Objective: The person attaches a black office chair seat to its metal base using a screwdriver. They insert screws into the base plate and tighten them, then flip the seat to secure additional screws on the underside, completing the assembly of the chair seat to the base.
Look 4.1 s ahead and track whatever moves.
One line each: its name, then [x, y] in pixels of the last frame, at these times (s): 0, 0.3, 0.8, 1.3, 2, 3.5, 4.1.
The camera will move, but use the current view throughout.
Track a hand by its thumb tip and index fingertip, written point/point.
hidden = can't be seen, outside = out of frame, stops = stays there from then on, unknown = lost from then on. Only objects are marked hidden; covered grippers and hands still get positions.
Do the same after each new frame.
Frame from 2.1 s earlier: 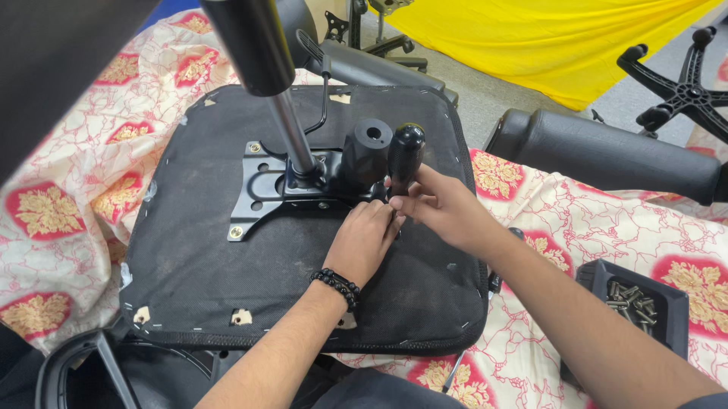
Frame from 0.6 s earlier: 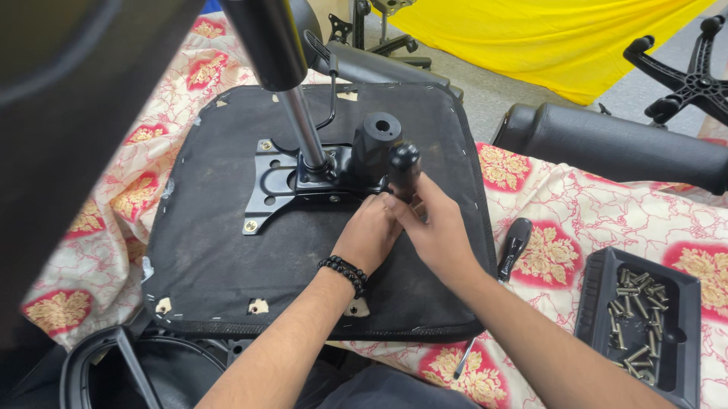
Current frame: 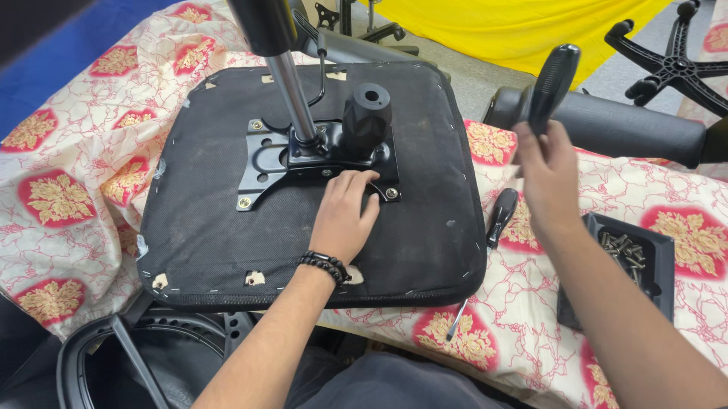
black office chair seat with metal base: [313, 184] [313, 184] [313, 184] [313, 184] [320, 187] [275, 196] [271, 199]
shorter black-handled screwdriver: [543, 111] [553, 193] [534, 207] stops
left hand: [376, 198]/[374, 177] [389, 229]/[387, 211] [355, 237]/[351, 223] [227, 266]/[202, 254] [176, 269]/[202, 285] [115, 215]/[141, 223] [149, 192]/[96, 191]
right hand: [521, 132]/[519, 133] [539, 199]/[549, 197] [530, 217]/[542, 202] [463, 179]/[471, 165] [447, 154]/[470, 168] [435, 207]/[443, 220] [426, 231]/[427, 241]

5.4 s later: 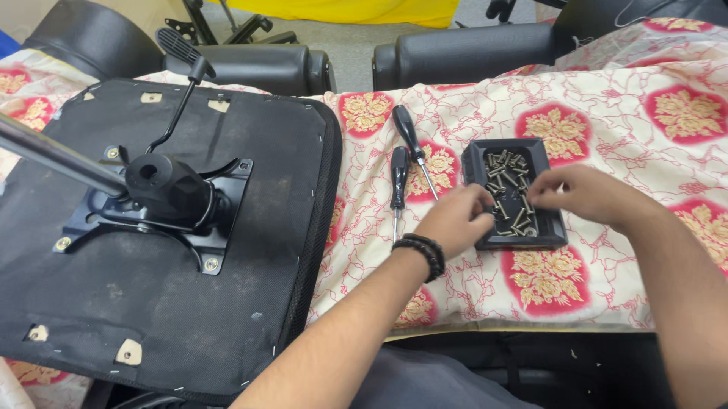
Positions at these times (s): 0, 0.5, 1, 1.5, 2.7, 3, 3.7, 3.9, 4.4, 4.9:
small metal washer: hidden hidden hidden [530, 233] [495, 151] [478, 147] [412, 192] [415, 192] [417, 196] [328, 179]
left hand: [489, 218]/[486, 205] [496, 250]/[501, 233] [499, 251]/[501, 233] [500, 251]/[501, 234] [497, 161]/[484, 151] [479, 150]/[472, 154] [413, 193]/[411, 197] [415, 194]/[413, 199] [414, 200]/[413, 203] [327, 180]/[320, 187]
right hand: [532, 202]/[529, 202] [539, 239]/[526, 223] [538, 241]/[528, 237] [558, 242]/[537, 244] [514, 144]/[502, 143] [496, 147]/[481, 144] [515, 189]/[503, 174] [499, 179]/[489, 164] [503, 179]/[501, 168] [501, 168]/[504, 163]

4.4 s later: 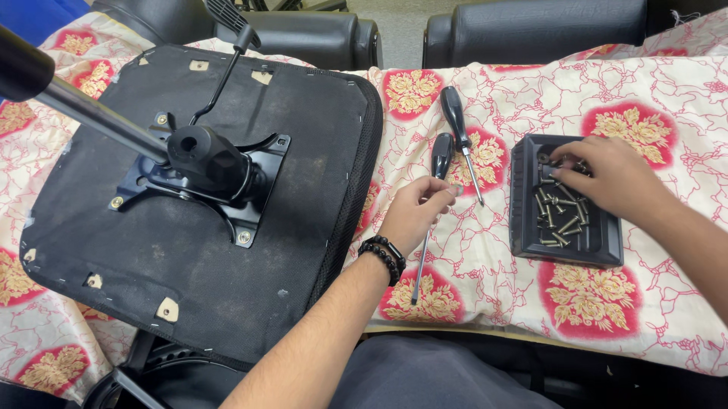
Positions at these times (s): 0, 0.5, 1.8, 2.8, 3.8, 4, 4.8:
black office chair seat with metal base: [197, 201] [197, 201] [197, 201] [212, 212] [201, 207] stops
small metal washer: [457, 189] [365, 163] [310, 147] [306, 145] [296, 144] stops
metal screw: hidden [556, 164] hidden [315, 131] [309, 138] stops
left hand: [453, 193]/[452, 195] [363, 165]/[356, 171] [306, 147]/[311, 157] [255, 176]/[208, 142] [214, 155]/[190, 131] [171, 115]/[235, 126] [190, 111]/[245, 147]
right hand: [558, 177]/[557, 164] [557, 165]/[562, 159] [309, 148]/[311, 149] [305, 144]/[314, 135] [300, 146]/[306, 139] [294, 140]/[300, 135] [297, 143]/[299, 137]

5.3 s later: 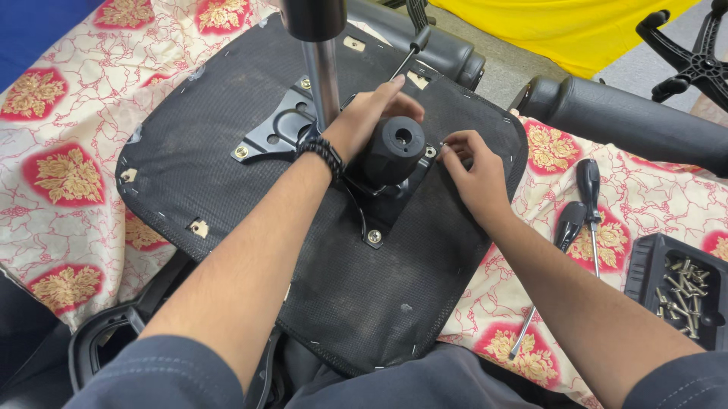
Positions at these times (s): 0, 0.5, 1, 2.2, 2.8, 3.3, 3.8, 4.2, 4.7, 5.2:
left hand: [401, 83]/[419, 112] [419, 101]/[433, 100] [449, 239]/[454, 221] [457, 204]/[436, 157] [458, 204]/[436, 158] [458, 203]/[436, 158] [456, 202]/[435, 159] [457, 203]/[433, 156] [459, 204]/[432, 159] [457, 200]/[437, 162]
right hand: [445, 150]/[446, 142] [440, 153]/[439, 147] [444, 155]/[435, 150] [437, 149]/[440, 144] [438, 152]/[440, 148] [431, 145]/[445, 149] [438, 158]/[444, 146] [434, 149]/[435, 146] stops

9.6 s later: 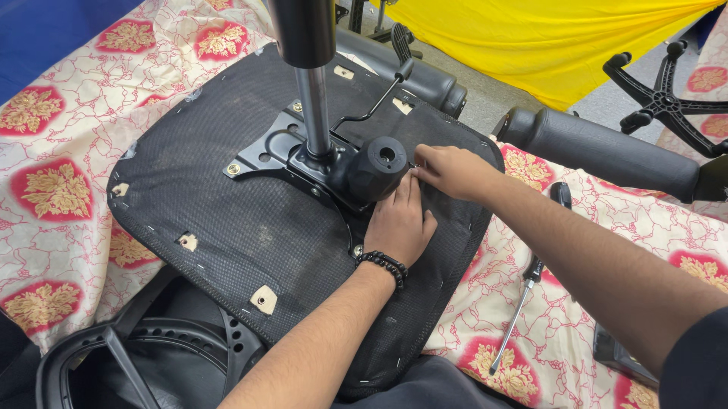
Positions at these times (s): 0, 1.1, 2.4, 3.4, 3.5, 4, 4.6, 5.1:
long black-handled flat screwdriver: [530, 282] [530, 282] [532, 299] [532, 173] [525, 150] [535, 108] [533, 100] [537, 97]
left hand: [428, 214]/[410, 172] [429, 201]/[409, 161] [416, 173]/[411, 172] [408, 179]/[412, 163] [410, 181]/[412, 163] [419, 173]/[414, 165] stops
right hand: [412, 171]/[421, 165] [436, 157]/[446, 176] [516, 269]/[536, 283] [533, 150]/[536, 156] [520, 136]/[532, 135] [510, 108]/[530, 95] [503, 109]/[521, 89] [502, 111]/[520, 92]

